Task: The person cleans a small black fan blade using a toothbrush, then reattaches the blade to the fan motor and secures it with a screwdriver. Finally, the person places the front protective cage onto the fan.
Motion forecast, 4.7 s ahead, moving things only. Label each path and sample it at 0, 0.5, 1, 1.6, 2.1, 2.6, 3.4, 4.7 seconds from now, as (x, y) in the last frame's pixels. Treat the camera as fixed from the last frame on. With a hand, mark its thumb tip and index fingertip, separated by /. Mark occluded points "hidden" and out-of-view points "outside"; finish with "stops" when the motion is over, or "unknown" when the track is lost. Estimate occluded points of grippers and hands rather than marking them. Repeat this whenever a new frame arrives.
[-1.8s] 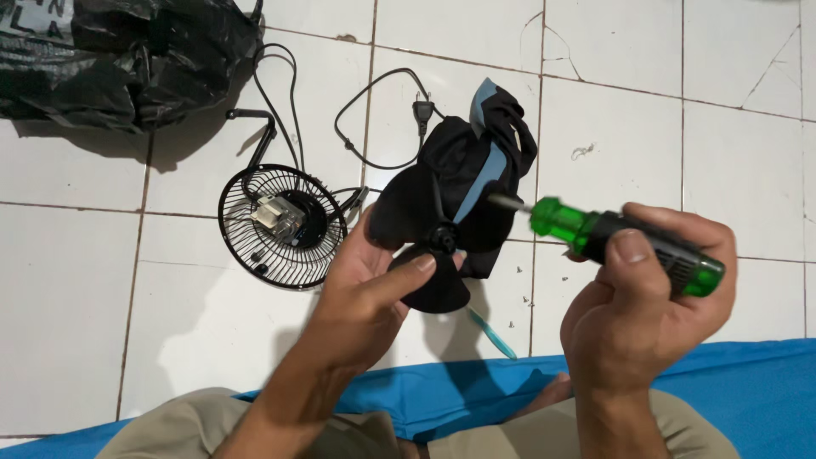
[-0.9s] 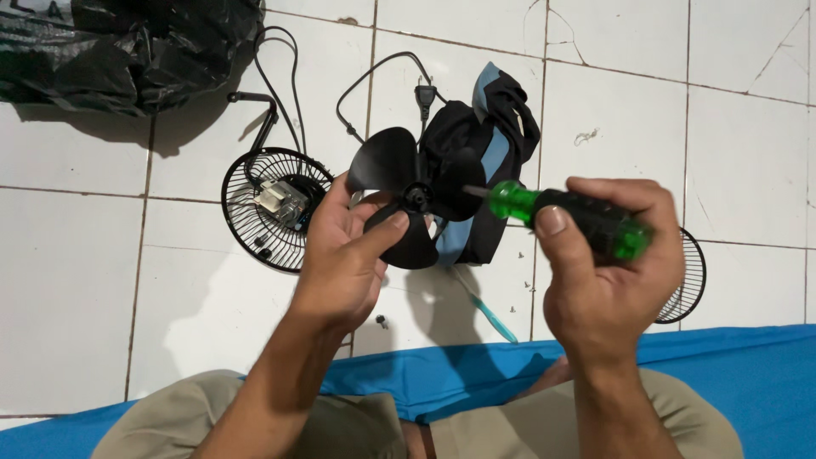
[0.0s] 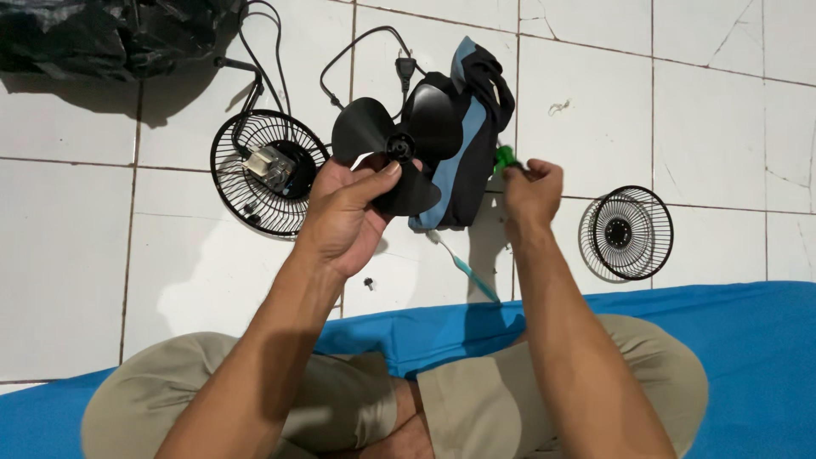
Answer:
black three-blade fan propeller: (400, 145) (388, 134) (370, 134) (421, 210) (405, 157) (405, 154) (395, 149) (395, 151)
green and black screwdriver: (513, 167) (493, 188) stops
teal and white toothbrush: (464, 268) (464, 268) (457, 258) (484, 199) (472, 174) (463, 167) (462, 181) (449, 171)
left hand: (395, 168)/(396, 143) (380, 156)/(392, 133) (372, 157)/(359, 121) (431, 213)/(420, 190) (414, 180)/(400, 137) (406, 176)/(401, 154) (394, 170)/(392, 145) (395, 170)/(396, 142)
right hand: (507, 169)/(531, 163) (493, 230)/(492, 223) (459, 267)/(470, 255) (492, 213)/(498, 213) (479, 187)/(472, 188) (468, 177)/(470, 182) (466, 183)/(473, 195) (465, 180)/(470, 182)

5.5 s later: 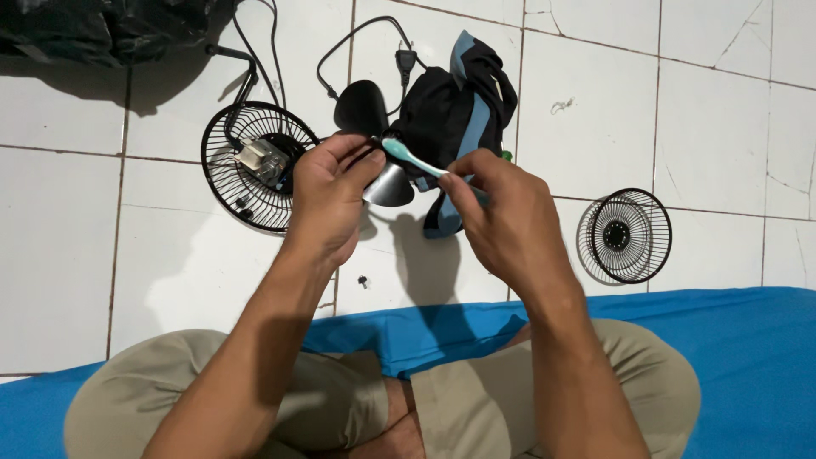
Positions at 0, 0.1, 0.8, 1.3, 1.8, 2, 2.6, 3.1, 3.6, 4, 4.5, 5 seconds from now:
black three-blade fan propeller: (383, 143) (385, 141) (396, 142) (396, 142) (399, 145) (397, 144) (393, 136) (397, 135) (405, 150) (414, 166) (411, 162) (390, 138)
teal and white toothbrush: (439, 173) (453, 177) (455, 169) (484, 160) (486, 141) (490, 138) (487, 140) (469, 156) (496, 133) (483, 163) (509, 133) (479, 185)
left hand: (380, 157)/(380, 142) (379, 155)/(380, 138) (393, 164)/(391, 139) (384, 163)/(384, 139) (383, 162)/(388, 146) (381, 161)/(366, 157) (385, 158)/(382, 123) (386, 157)/(381, 122) (382, 166)/(391, 142) (388, 179)/(394, 165) (388, 173)/(403, 157) (376, 156)/(385, 143)
right hand: (451, 179)/(462, 175) (463, 175)/(474, 170) (465, 171)/(473, 168) (494, 163)/(496, 161) (498, 150)/(496, 156) (502, 146)/(500, 153) (499, 153)/(491, 146) (479, 171)/(475, 163) (509, 143)/(507, 138) (486, 166)/(479, 169) (517, 138)/(516, 139) (495, 192)/(497, 195)

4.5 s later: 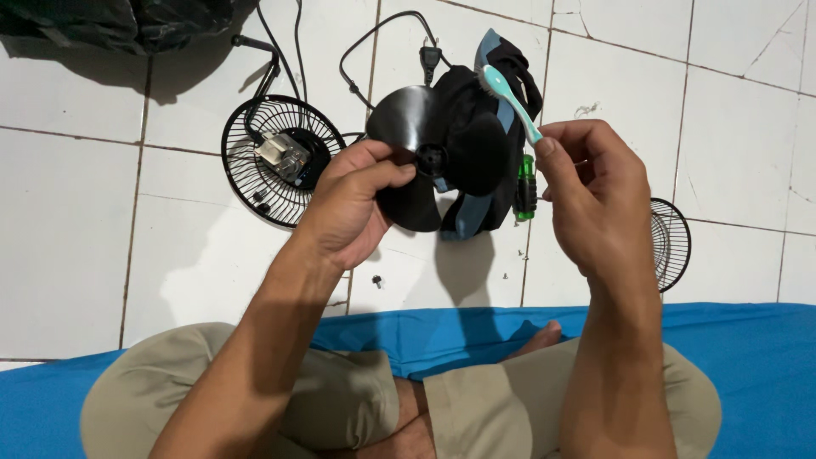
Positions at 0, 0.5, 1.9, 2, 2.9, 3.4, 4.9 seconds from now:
black three-blade fan propeller: (430, 159) (409, 133) (418, 132) (419, 135) (410, 135) (416, 139) (401, 146)
teal and white toothbrush: (533, 134) (498, 186) (499, 176) (472, 181) (490, 171) (502, 160) (510, 139)
left hand: (405, 170)/(421, 154) (394, 151)/(403, 138) (418, 183)/(393, 95) (417, 183)/(381, 94) (408, 181)/(371, 95) (413, 190)/(394, 118) (334, 100)/(420, 103)
right hand: (542, 139)/(539, 140) (515, 194)/(516, 197) (518, 184)/(522, 177) (489, 184)/(495, 176) (504, 174)/(510, 164) (515, 167)/(517, 166) (516, 151)/(500, 137)

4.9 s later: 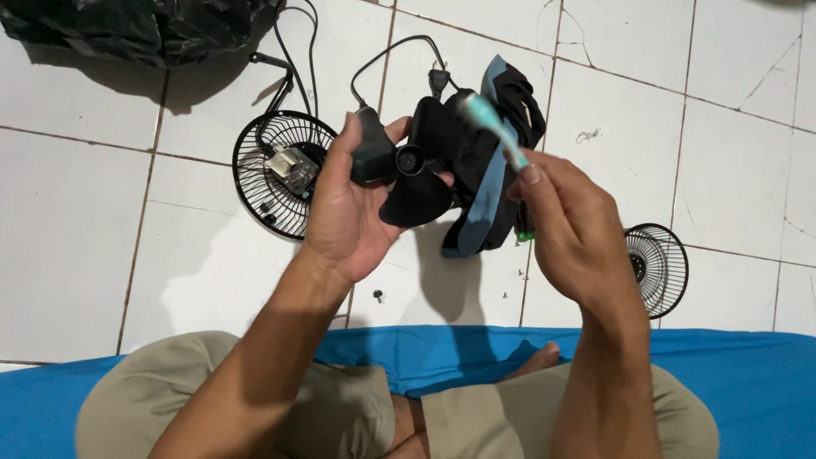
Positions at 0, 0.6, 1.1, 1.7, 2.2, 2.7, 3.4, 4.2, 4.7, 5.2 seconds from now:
black three-blade fan propeller: (409, 161) (406, 165) (402, 167) (411, 183) (411, 180) (395, 175) (376, 139) (379, 146) (368, 141) (374, 146)
teal and white toothbrush: (516, 157) (519, 163) (493, 169) (499, 158) (481, 179) (467, 191) (467, 195) (471, 199) (448, 219) (479, 213)
left hand: (346, 115)/(429, 119) (355, 131)/(416, 143) (383, 142)/(418, 148) (376, 133)/(421, 163) (363, 131)/(410, 157) (332, 124)/(406, 162) (330, 137)/(344, 97) (337, 152)/(314, 89) (330, 157)/(292, 93) (294, 130)/(310, 80)
right hand: (523, 169)/(507, 154) (532, 171)/(530, 172) (513, 180)/(514, 178) (516, 168)/(517, 166) (508, 180)/(509, 175) (489, 196)/(488, 187) (493, 218)/(486, 194) (495, 217)/(491, 201) (475, 245)/(472, 226) (508, 234)/(499, 214)

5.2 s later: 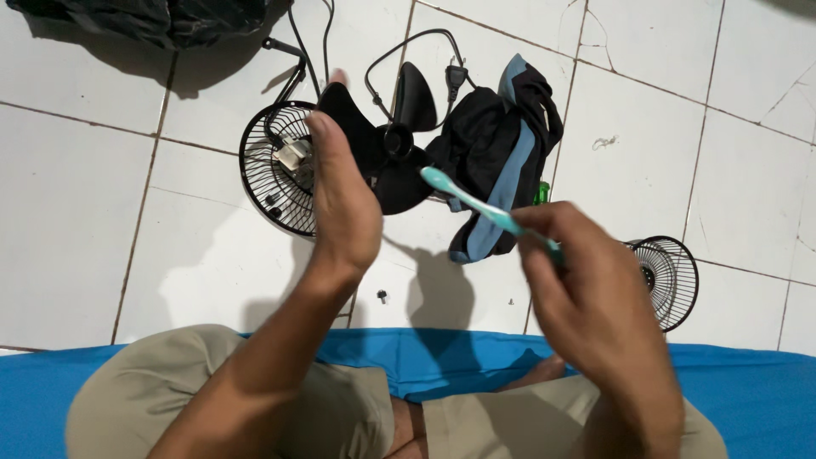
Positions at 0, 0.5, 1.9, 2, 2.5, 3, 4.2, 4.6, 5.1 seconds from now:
black three-blade fan propeller: (395, 143) (414, 156) (422, 155) (427, 156) (414, 143) (412, 150) (460, 191) (463, 188) (477, 195)
teal and white toothbrush: (497, 217) (502, 206) (536, 186) (518, 186) (498, 191) (478, 195) (657, 194) (662, 188) (598, 187)
left hand: (317, 121)/(332, 70) (355, 116)/(408, 147) (360, 109)/(419, 139) (369, 113)/(421, 150) (367, 111)/(417, 117) (385, 137)/(402, 167) (432, 157)/(451, 171) (434, 170)/(456, 183) (443, 166)/(463, 204)
right hand: (526, 240)/(517, 220) (532, 224)/(527, 200) (556, 205)/(549, 193) (539, 205)/(530, 194) (521, 212)/(507, 207) (504, 215)/(491, 215) (549, 191)/(533, 171) (548, 190)/(531, 158) (510, 206)/(514, 169)

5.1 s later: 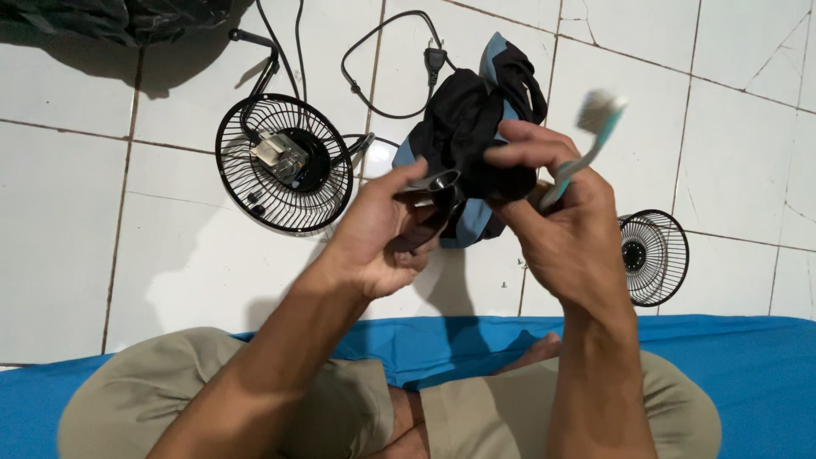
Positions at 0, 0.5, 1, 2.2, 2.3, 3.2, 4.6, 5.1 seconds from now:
black three-blade fan propeller: (456, 182) (455, 164) (469, 171) (484, 157) (486, 156) (476, 155) (470, 152) (478, 148)
teal and white toothbrush: (576, 168) (592, 167) (611, 169) (624, 144) (621, 143) (579, 147) (622, 145) (630, 141)
left hand: (421, 154)/(443, 192) (445, 187)/(442, 147) (469, 195)/(454, 173) (431, 177)/(466, 142) (425, 166)/(465, 138) (453, 186)/(462, 153) (463, 205)/(434, 154) (384, 127)/(396, 137)
right hand: (489, 192)/(492, 154) (489, 171)/(502, 168) (498, 172)/(495, 167) (523, 144)/(511, 126) (522, 144)/(509, 127) (500, 149)/(475, 152) (521, 145)/(531, 140) (527, 145)/(524, 139)

